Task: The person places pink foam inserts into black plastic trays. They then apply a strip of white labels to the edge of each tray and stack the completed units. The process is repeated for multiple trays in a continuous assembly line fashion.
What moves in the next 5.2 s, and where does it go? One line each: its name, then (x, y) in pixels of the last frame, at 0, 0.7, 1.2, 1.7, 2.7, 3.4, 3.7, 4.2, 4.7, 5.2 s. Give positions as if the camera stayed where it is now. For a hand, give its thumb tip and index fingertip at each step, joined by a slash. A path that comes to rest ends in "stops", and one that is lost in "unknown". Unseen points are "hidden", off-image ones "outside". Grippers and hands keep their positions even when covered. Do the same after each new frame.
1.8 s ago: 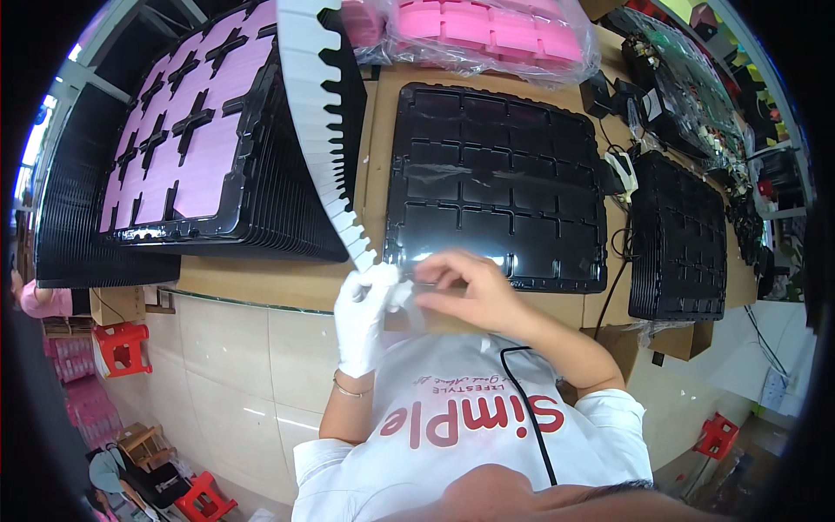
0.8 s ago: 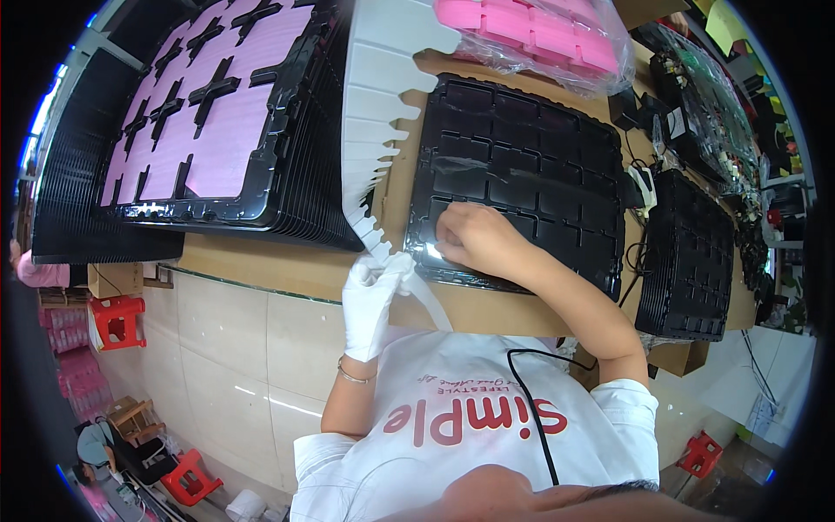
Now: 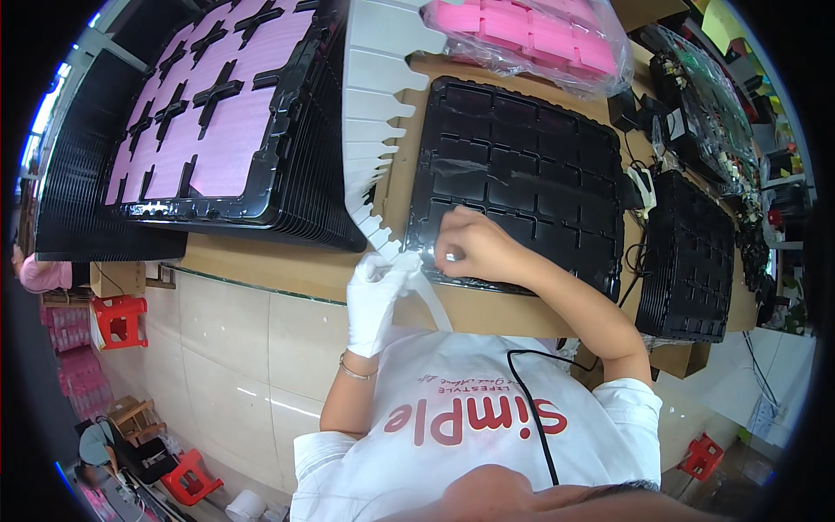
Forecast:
long white label strip: (369, 144) (555, 123) (536, 77) (515, 68) (517, 103) outside stops
pink foam insert: hidden hidden hidden hidden hidden (504, 25) (503, 24) (509, 26) (510, 23) (533, 38)
small white label: hidden (460, 254) (590, 142) (585, 143) hidden hidden hidden hidden hidden hidden
left hand: (408, 263)/(402, 256) (444, 228)/(446, 224) (445, 217)/(443, 209) (443, 220)/(441, 214) (437, 350)/(439, 326) (527, 140)/(521, 128) (537, 119)/(537, 114) (525, 105)/(524, 99) (537, 80)/(533, 80) (435, 34)/(460, 46)
right hand: (447, 258)/(448, 255) (475, 264)/(478, 261) (594, 137)/(596, 140) (588, 141)/(593, 141) (639, 391)/(641, 358) (534, 54)/(536, 49) (539, 57)/(548, 52) (544, 59)/(544, 52) (535, 32)/(539, 29) (622, 69)/(628, 70)

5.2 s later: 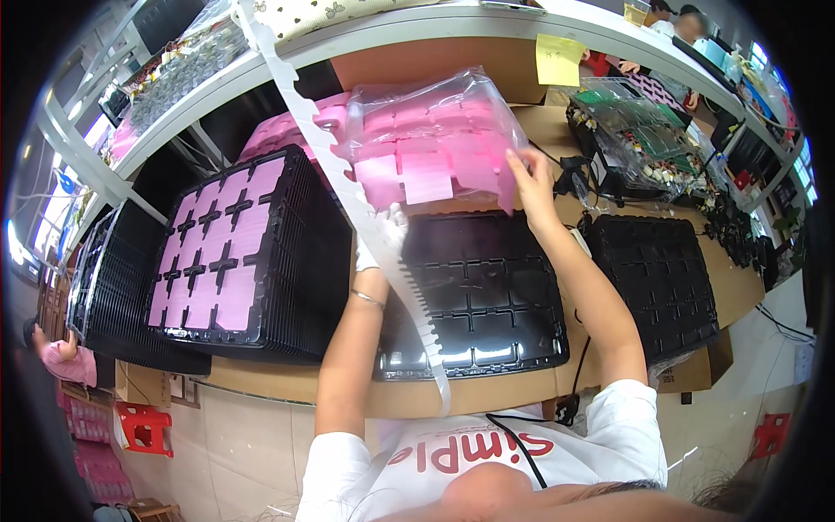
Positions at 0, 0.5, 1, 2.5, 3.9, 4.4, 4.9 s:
black plastic tray: (470, 295) (470, 295) (470, 295) (470, 295) (452, 279) (206, 238) (209, 256)
pink foam insert: (433, 163) (454, 236) (459, 286) (461, 290) (452, 275) (203, 235) (207, 256)
left hand: (357, 191)/(381, 192) (379, 278)/(373, 283) (388, 340)/(380, 354) (405, 257)/(386, 242) (375, 331)/(364, 320) (128, 309)/(127, 298) (282, 313)/(276, 271)
right hand: (505, 156)/(515, 152) (536, 254)/(540, 243) (540, 326)/(553, 308) (507, 248)/(518, 229) (568, 348)/(575, 301) (538, 357)/(537, 317) (511, 362)/(504, 322)

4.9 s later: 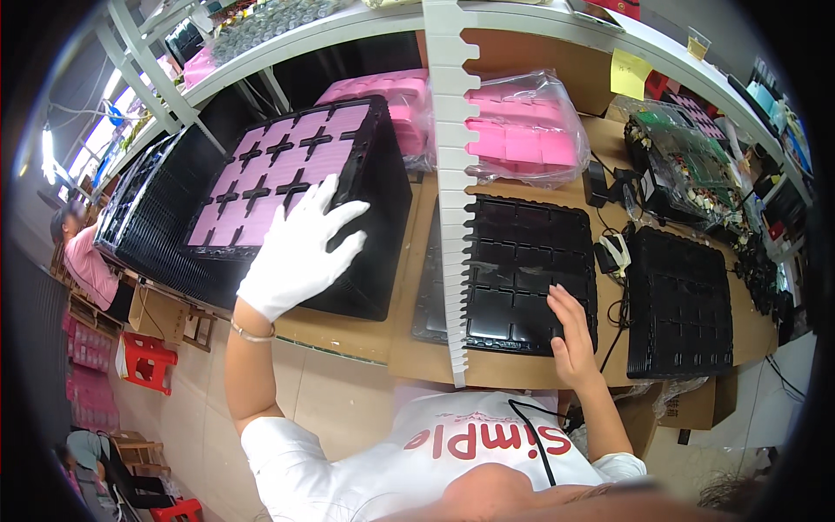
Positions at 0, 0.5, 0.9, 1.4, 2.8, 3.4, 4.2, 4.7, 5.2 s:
long white label strip: (453, 202) (453, 202) (413, 235) (387, 214) (398, 211) (448, 231) (374, 208) (374, 207) (383, 215)
small white label: hidden hidden hidden hidden hidden (454, 327) (567, 226) (569, 226) (553, 252)
left hand: (352, 242)/(355, 202) (370, 258)/(367, 212) (445, 316)/(448, 307) (426, 290)/(430, 296) (431, 294)/(435, 301) (443, 289)/(447, 290) (445, 291)/(445, 291) (444, 291)/(446, 291) (437, 300)/(438, 299)
right hand: (552, 336)/(551, 299) (551, 323)/(548, 301) (463, 360)/(464, 351) (469, 236)/(470, 235) (449, 225)/(450, 221) (464, 328)/(466, 326) (570, 225)/(574, 223) (570, 223)/(575, 223) (556, 237)/(544, 238)

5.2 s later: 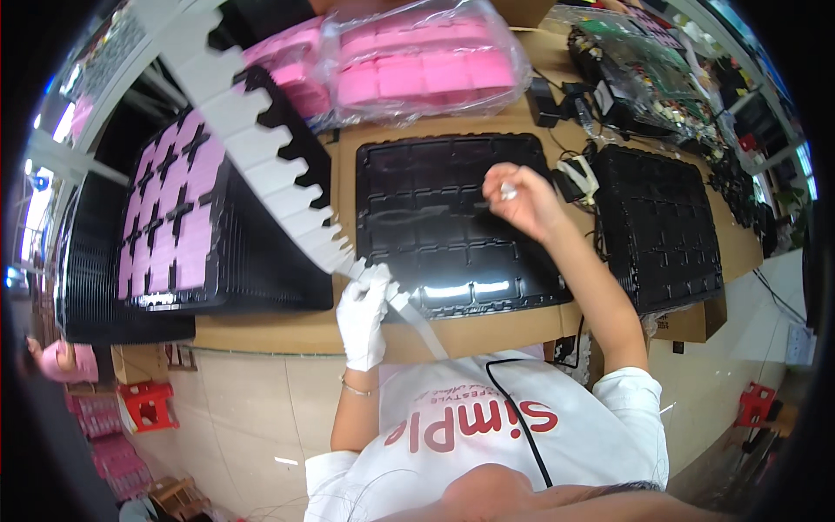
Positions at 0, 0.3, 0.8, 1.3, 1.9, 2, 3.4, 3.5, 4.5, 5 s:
long white label strip: (287, 202) (274, 230) (253, 238) (268, 232) (270, 233) (284, 229) (394, 200) (394, 200) (400, 202) (403, 202)
left hand: (381, 275)/(383, 272) (382, 287)/(383, 289) (348, 293)/(347, 303) (357, 296)/(354, 302) (361, 294)/(358, 307) (365, 293)/(362, 306) (450, 272)/(444, 274) stops
right hand: (506, 173)/(492, 176) (406, 309)/(407, 306) (391, 294)/(394, 287) (391, 288)/(395, 278) (419, 306)/(421, 304) (438, 304)/(433, 305) (548, 277)/(554, 273) (548, 276)/(553, 272) (547, 274)/(552, 270) (553, 292)/(558, 288)

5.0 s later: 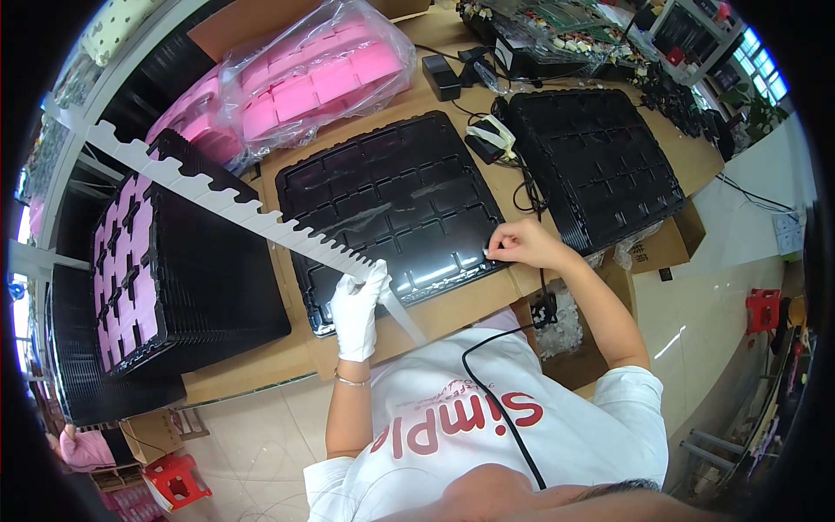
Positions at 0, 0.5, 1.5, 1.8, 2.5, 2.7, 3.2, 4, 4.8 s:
long white label strip: (244, 215) (142, 362) (161, 182) (171, 199) (210, 221) stops
pink foam insert: hidden hidden (310, 91) (315, 88) (335, 111) (344, 140) (378, 192) (383, 217) (386, 218)
left hand: (381, 267)/(379, 268) (391, 376)/(398, 363) (285, 376)/(319, 376) (337, 344)/(331, 367) (259, 166)/(312, 141) (269, 168)/(293, 150) (317, 256)/(316, 259) (316, 271)/(284, 265) (321, 222)/(309, 207)
right hand: (496, 255)/(500, 250) (603, 323)/(610, 313) (332, 91)/(343, 80) (327, 78)/(338, 74) (405, 66)/(411, 69) (415, 106)/(407, 112) (463, 217)/(476, 186) (478, 220)/(487, 195) (445, 174)/(445, 162)

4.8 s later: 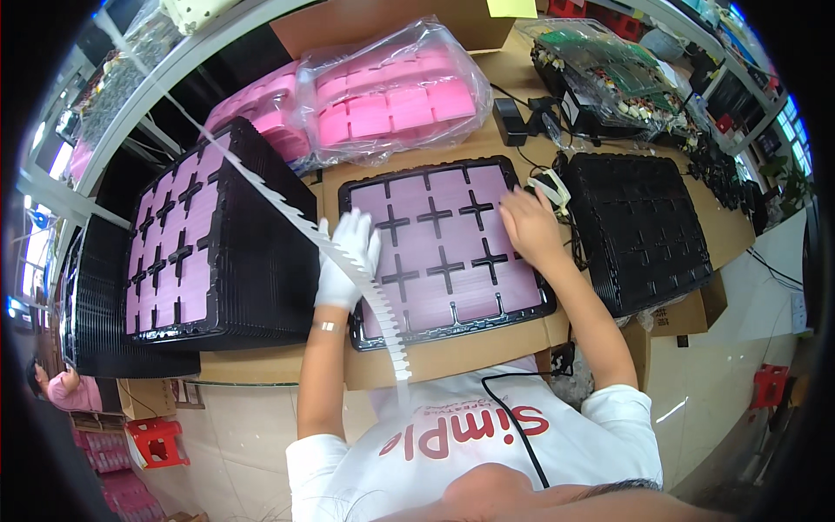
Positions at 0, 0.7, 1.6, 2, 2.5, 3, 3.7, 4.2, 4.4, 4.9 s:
long white label strip: (300, 224) (300, 224) (300, 224) (300, 224) (300, 224) (302, 243) (266, 250) (279, 239) (276, 226) (299, 227)
black plastic tray: (444, 252) (444, 250) (175, 241) (167, 248) stops
pink foam insert: (441, 249) (443, 247) (170, 239) (164, 248) stops
small white label: hidden hidden hidden hidden hidden hidden (401, 318) (385, 229) (373, 202) (369, 201)
left hand: (379, 240)/(369, 223) (364, 313)/(349, 306) (97, 302)/(96, 295) (172, 266)/(160, 239) (235, 284)/(219, 255) (359, 291)/(360, 281) (383, 301)/(383, 304) (365, 296)/(367, 301) (373, 295)/(371, 300) (379, 299)/(375, 300)
right hand: (503, 218)/(505, 206) (539, 287)/(542, 254) (519, 308)/(515, 265) (503, 314)/(498, 274) (492, 320)/(483, 288) (409, 343)/(409, 333) (413, 327)/(414, 321) (389, 225)/(387, 217) (373, 198)/(374, 194) (370, 194)/(374, 194)

